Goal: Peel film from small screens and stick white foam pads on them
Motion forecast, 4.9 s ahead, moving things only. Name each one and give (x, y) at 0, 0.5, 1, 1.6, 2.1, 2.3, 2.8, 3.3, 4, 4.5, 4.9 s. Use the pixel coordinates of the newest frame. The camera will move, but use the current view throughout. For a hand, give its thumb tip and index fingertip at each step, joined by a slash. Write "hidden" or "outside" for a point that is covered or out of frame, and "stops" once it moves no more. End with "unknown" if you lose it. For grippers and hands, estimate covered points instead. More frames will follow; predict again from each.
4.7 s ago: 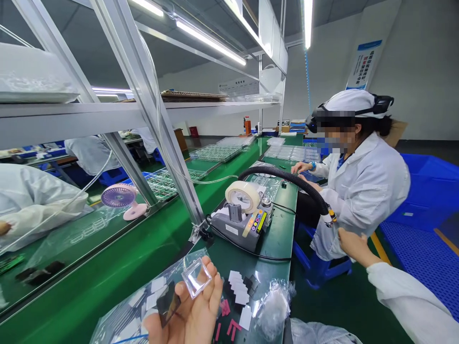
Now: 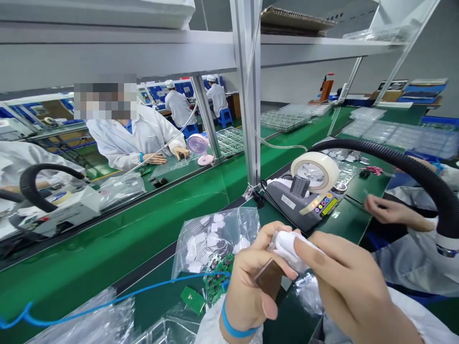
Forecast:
small dark glass screen: (269, 279) (236, 282) (255, 288) (236, 281) (248, 281) (253, 280) (258, 288) (257, 275) (257, 265) (254, 285) (254, 287)
clear plastic screen frame: (277, 245) (268, 258) (276, 253) (256, 245) (262, 249) (265, 251) (264, 246) (267, 249) (265, 236) (261, 245) (262, 246)
white wiping cloth: (293, 248) (312, 285) (283, 271) (278, 260) (275, 251) (282, 250) (285, 257) (277, 243) (284, 247) (272, 249) (281, 249)
left hand: (267, 311)/(290, 279) (211, 302)/(246, 290) outside/(273, 299) (217, 327)/(249, 299) unknown
right hand: (314, 262)/(279, 243) (327, 281)/(316, 264) (291, 274)/(282, 290) unknown

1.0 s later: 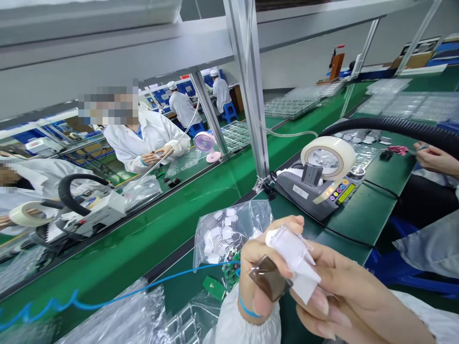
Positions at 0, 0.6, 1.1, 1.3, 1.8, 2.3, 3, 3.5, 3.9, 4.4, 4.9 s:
small dark glass screen: (269, 278) (249, 272) (261, 271) (266, 271) (272, 278) (270, 266) (269, 256) (267, 275) (267, 278) (267, 281) (248, 258)
clear plastic screen frame: (288, 244) (267, 237) (274, 240) (277, 242) (276, 237) (278, 240) (276, 228) (272, 236) (273, 237) (275, 238) (272, 234)
white wiping cloth: hidden hidden hidden hidden hidden (287, 235) (287, 236) (268, 237) (285, 233) (317, 254) (377, 179)
left hand: (241, 342)/(288, 289) (233, 315)/(263, 288) unknown

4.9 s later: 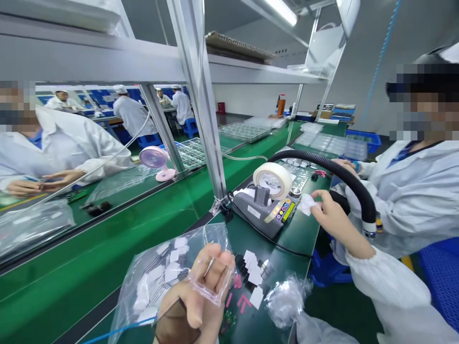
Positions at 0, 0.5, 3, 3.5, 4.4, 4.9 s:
small dark glass screen: (176, 325) outside hidden outside hidden outside
clear plastic screen frame: (212, 279) (232, 306) hidden outside hidden outside
white wiping cloth: (306, 204) (299, 196) hidden (296, 195) stops
left hand: (168, 334)/(184, 330) outside unknown
right hand: (311, 206)/(309, 200) (291, 183)/(291, 177) (300, 181)/(302, 186) outside/(295, 316) unknown

